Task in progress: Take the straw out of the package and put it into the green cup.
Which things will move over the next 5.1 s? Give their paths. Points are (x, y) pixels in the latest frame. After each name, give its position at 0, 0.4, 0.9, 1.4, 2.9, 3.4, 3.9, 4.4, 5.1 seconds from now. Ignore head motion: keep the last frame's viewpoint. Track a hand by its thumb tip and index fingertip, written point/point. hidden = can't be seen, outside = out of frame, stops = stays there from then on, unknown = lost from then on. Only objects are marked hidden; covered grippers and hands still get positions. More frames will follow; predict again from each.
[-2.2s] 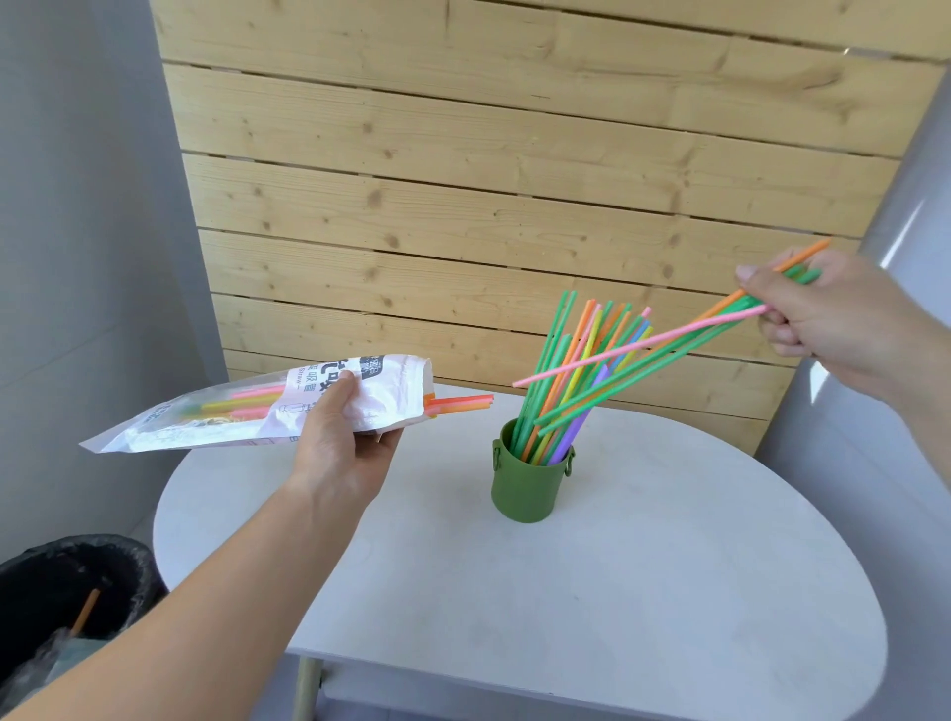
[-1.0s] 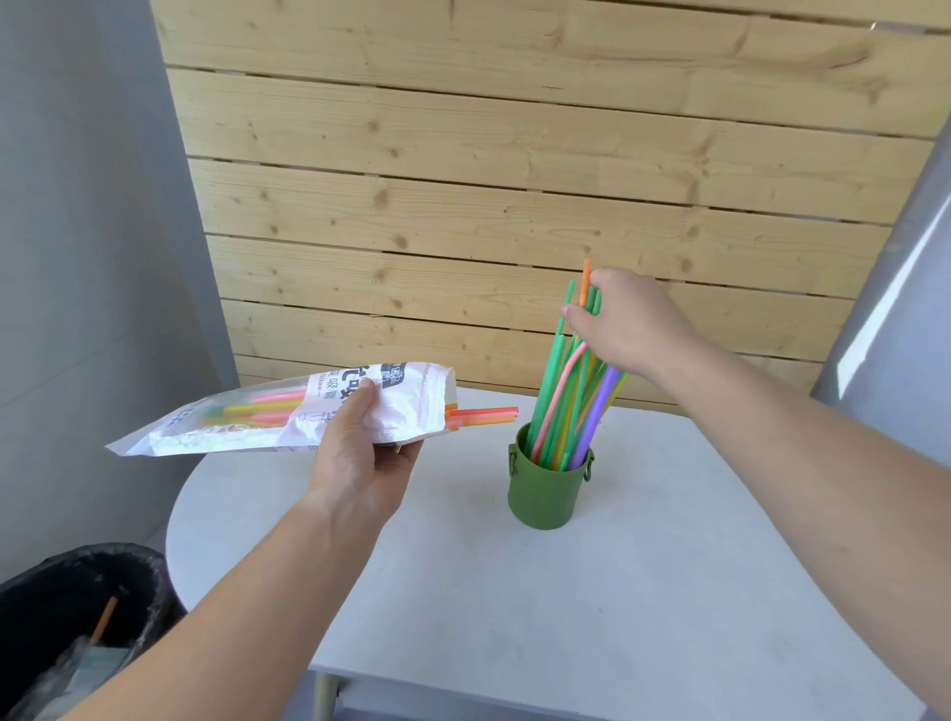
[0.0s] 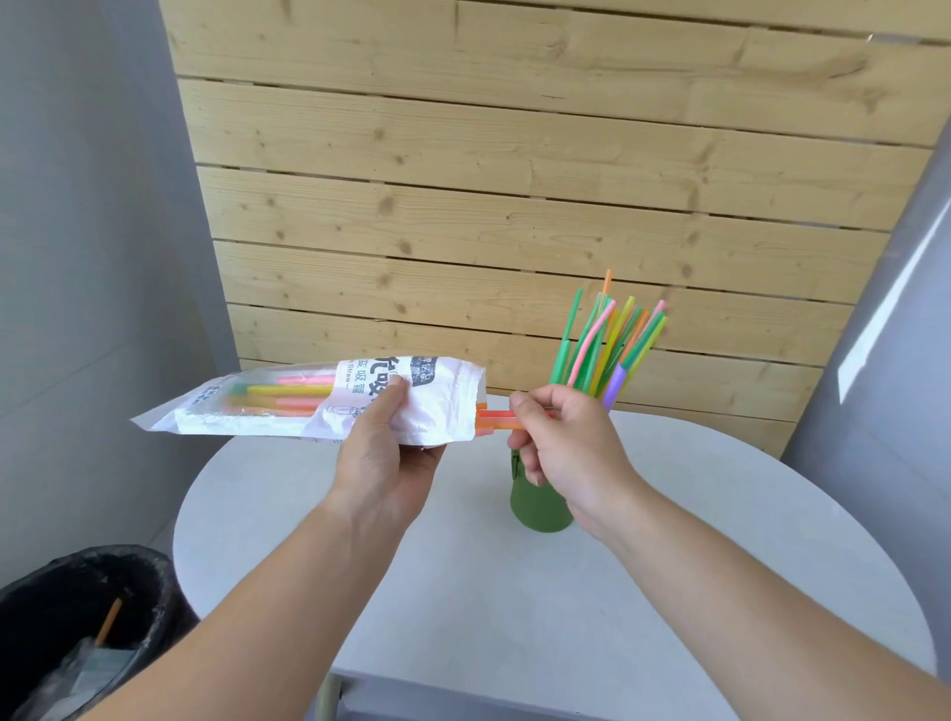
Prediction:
white plastic straw package: (319, 401) (306, 405) (292, 407) (296, 409) (322, 403) (316, 364) (310, 340) (331, 412) (332, 395)
bunch of red and orange straws: (481, 421) (471, 417) (544, 374) (657, 353) (546, 359) stops
left hand: (416, 378)/(424, 377) (404, 378)/(410, 377) (386, 377)/(394, 379) (390, 379)/(397, 377) (418, 378)/(427, 376) (425, 357)/(432, 355) (430, 359)/(428, 349) (426, 393)/(433, 389) (432, 388)/(439, 382)
right hand: (515, 396)/(512, 413) (527, 393)/(532, 414) (615, 336)/(627, 348) (730, 286)/(746, 301) (548, 359)/(552, 403) (529, 397)/(505, 428) (526, 405)/(501, 440) (527, 387)/(508, 426) (524, 385)/(513, 412)

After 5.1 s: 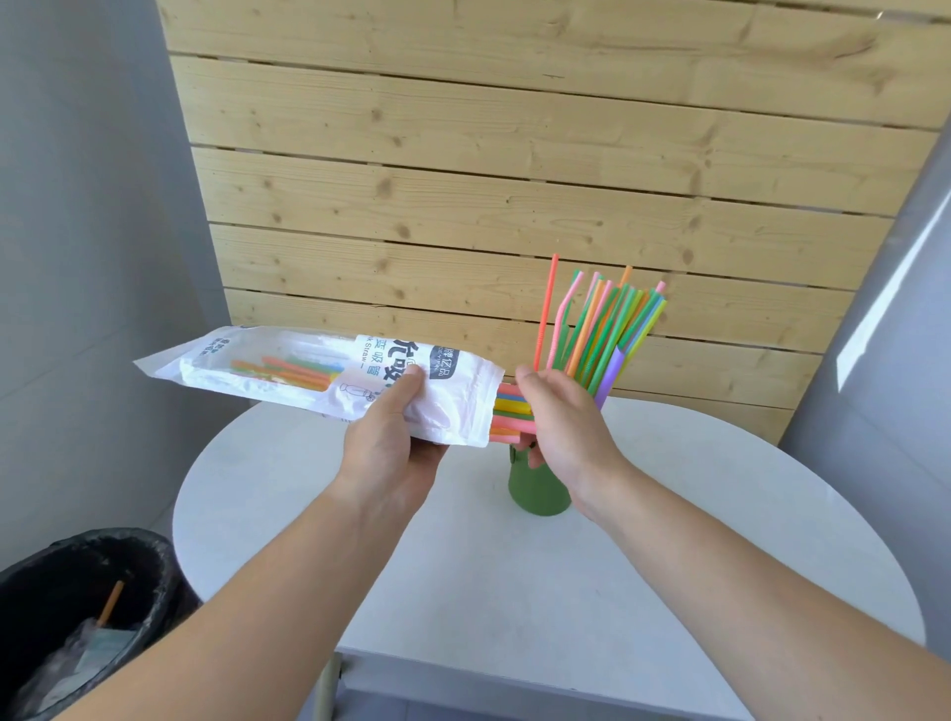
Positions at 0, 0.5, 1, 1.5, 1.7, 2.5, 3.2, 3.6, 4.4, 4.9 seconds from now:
white plastic straw package: (330, 378) (322, 384) (326, 387) (301, 388) (293, 391) (309, 393) (318, 393) (311, 394) stops
bunch of pink, blue, yellow and green straws: (501, 401) (492, 397) (495, 390) (498, 371) (520, 363) (663, 366) (650, 391) (605, 378) (609, 386) (571, 370)
left hand: (430, 370)/(437, 365) (422, 374)/(423, 366) (423, 374)/(420, 365) (400, 371)/(407, 364) (391, 368)/(398, 363) (403, 372)/(409, 374) (410, 377)/(419, 376) (402, 380)/(412, 380) (405, 380)/(416, 379) (393, 379)/(405, 382)
right hand: (522, 368)/(512, 395) (519, 373)/(517, 375) (525, 373)/(520, 373) (565, 360)/(559, 353) (599, 343)/(594, 339) (757, 333)/(749, 326) (691, 347)/(689, 346) (621, 325)/(625, 312) (626, 339)/(639, 343) (570, 313)/(592, 261)

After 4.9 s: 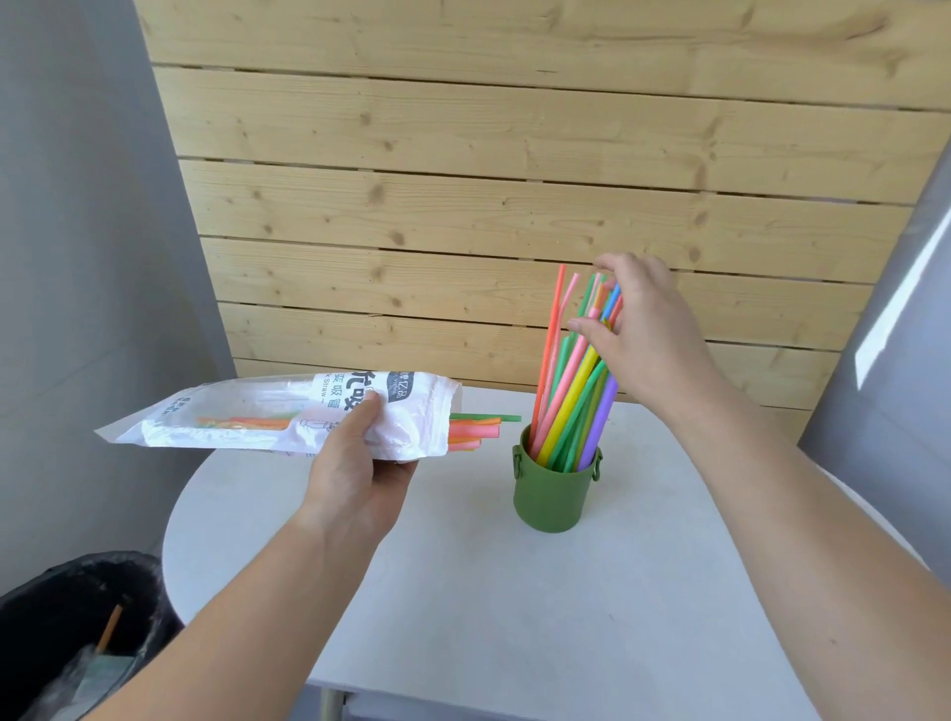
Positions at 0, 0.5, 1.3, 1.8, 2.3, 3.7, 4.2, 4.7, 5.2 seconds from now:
white plastic straw package: (294, 413) (290, 412) (287, 367) (293, 400) (288, 402) (305, 403) (302, 405) (288, 409) (291, 408)
bunch of green, orange and pink straws: hidden hidden (486, 419) (472, 420) (461, 411) (728, 368) (666, 398) (602, 380) (582, 376)
left hand: (387, 394)/(400, 395) (385, 390)/(399, 387) (400, 357)/(411, 350) (401, 380)/(406, 376) (393, 379)/(404, 377) (409, 381)/(411, 376) (406, 383)/(415, 378) (392, 384)/(396, 378) (393, 385)/(399, 379)
right hand: (571, 319)/(593, 263) (567, 324)/(580, 296) (545, 366)/(527, 416) (533, 367)/(542, 413) (530, 378)/(538, 413) (789, 307)/(798, 332) (679, 333)/(704, 348) (600, 311)/(641, 299) (578, 333)/(599, 279)

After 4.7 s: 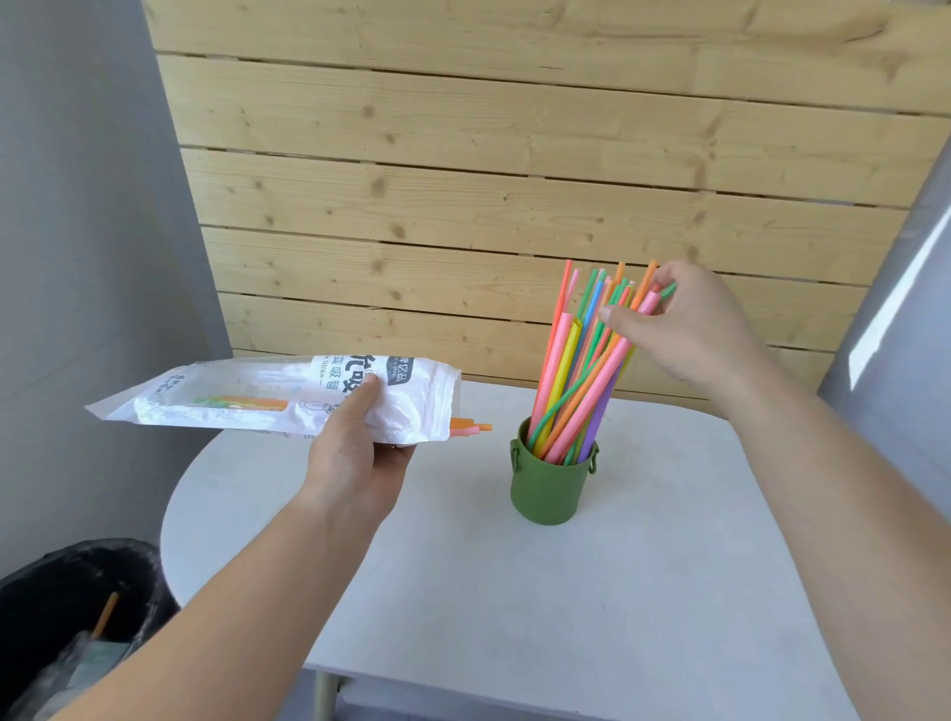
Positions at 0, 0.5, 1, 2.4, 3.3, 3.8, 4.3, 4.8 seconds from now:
white plastic straw package: (288, 397) (292, 396) (292, 394) (331, 282) (310, 300) (307, 357) (314, 371) (266, 376)
bunch of green, orange and pink straws: (599, 372) (579, 366) (563, 372) (574, 367) stops
bunch of purple, yellow, orange and pink straws: hidden hidden hidden (526, 468) (524, 436) (505, 402) (506, 386) (572, 345)
left hand: (392, 375)/(396, 369) (393, 375)/(398, 369) (392, 371)/(396, 363) (476, 361)/(480, 346) (442, 345)/(446, 325) (423, 362)/(424, 351) (424, 364)/(430, 354) (377, 354)/(384, 343)
right hand: (599, 306)/(639, 294) (576, 327)/(598, 274) (559, 353)/(581, 340) (516, 412)/(500, 435) (531, 399)/(517, 424) (533, 377)/(532, 390) (558, 351)/(560, 372) (661, 297)/(663, 315)

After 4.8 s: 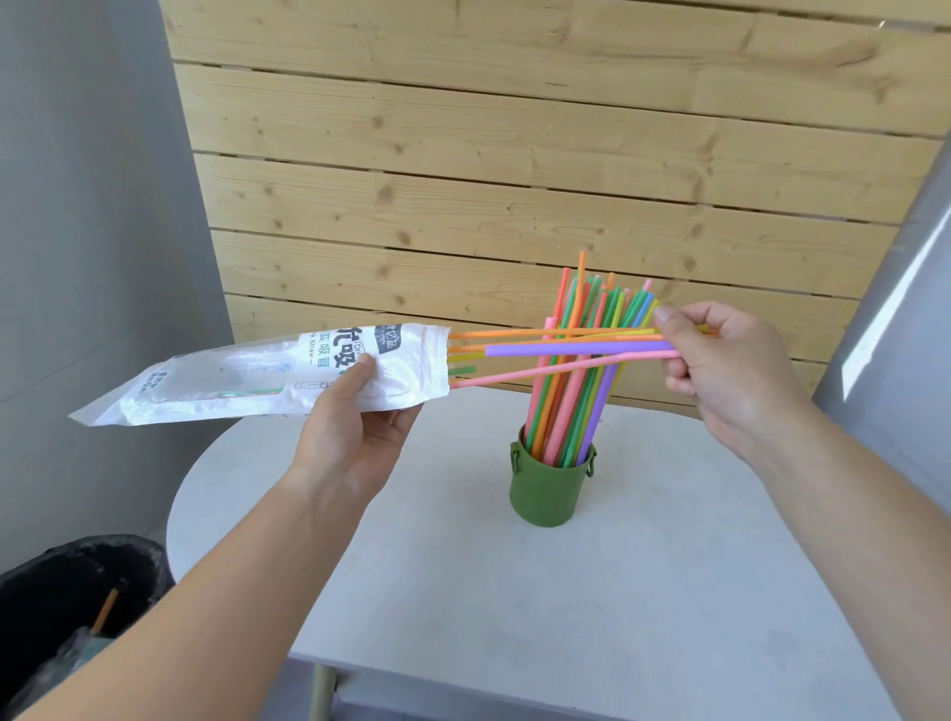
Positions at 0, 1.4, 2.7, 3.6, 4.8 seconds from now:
white plastic straw package: (276, 376) (299, 385) (302, 388) (296, 388) (298, 377)
bunch of purple, yellow, orange and pink straws: (572, 351) (680, 371) (637, 378) (584, 383) (597, 388)
pair of green and pink straws: (453, 373) (469, 394) (468, 398) (464, 396) (474, 390)
left hand: (383, 357)/(390, 346) (401, 374)/(410, 370) (401, 375)/(410, 371) (396, 375)/(405, 370) (398, 364)/(410, 359)
right hand: (658, 307)/(661, 324) (723, 315)/(736, 317) (647, 325)/(668, 316) (578, 323)/(599, 271) (589, 364)/(617, 302)

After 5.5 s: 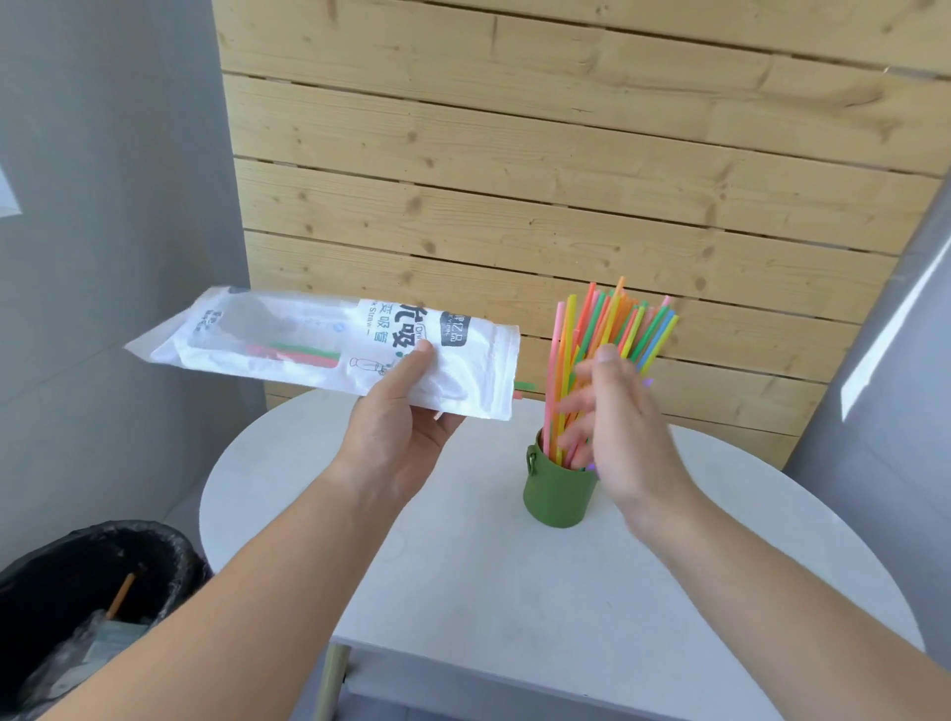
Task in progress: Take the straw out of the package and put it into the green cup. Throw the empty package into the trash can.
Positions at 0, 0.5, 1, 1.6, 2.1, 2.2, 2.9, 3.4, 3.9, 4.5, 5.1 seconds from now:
white plastic straw package: (336, 346) (386, 274) (371, 248) (323, 289) (304, 342) (310, 347) (376, 372) (372, 372) (373, 369) (282, 390) (27, 610)
pair of green and pink straws: (519, 389) (466, 380) (448, 379) (465, 396) (603, 334) (623, 331) (648, 383) (611, 392) (613, 391) hidden hidden
left hand: (435, 347)/(446, 340) (500, 372)/(500, 351) (488, 372)/(486, 332) (433, 338)/(430, 311) (404, 341)/(406, 331) (409, 345)/(411, 335) (455, 375)/(457, 368) (449, 376)/(451, 365) (450, 373)/(451, 363) (302, 396)/(346, 399) outside/(26, 616)
right hand: (606, 345)/(568, 377) (573, 408)/(511, 427) (517, 430)/(507, 431) (520, 416)/(521, 415) (677, 310)/(679, 309) (713, 298)/(717, 300) (661, 319)/(664, 333) (606, 348)/(615, 339) (740, 285)/(722, 285) (383, 415)/(380, 446) (104, 591)/(88, 616)

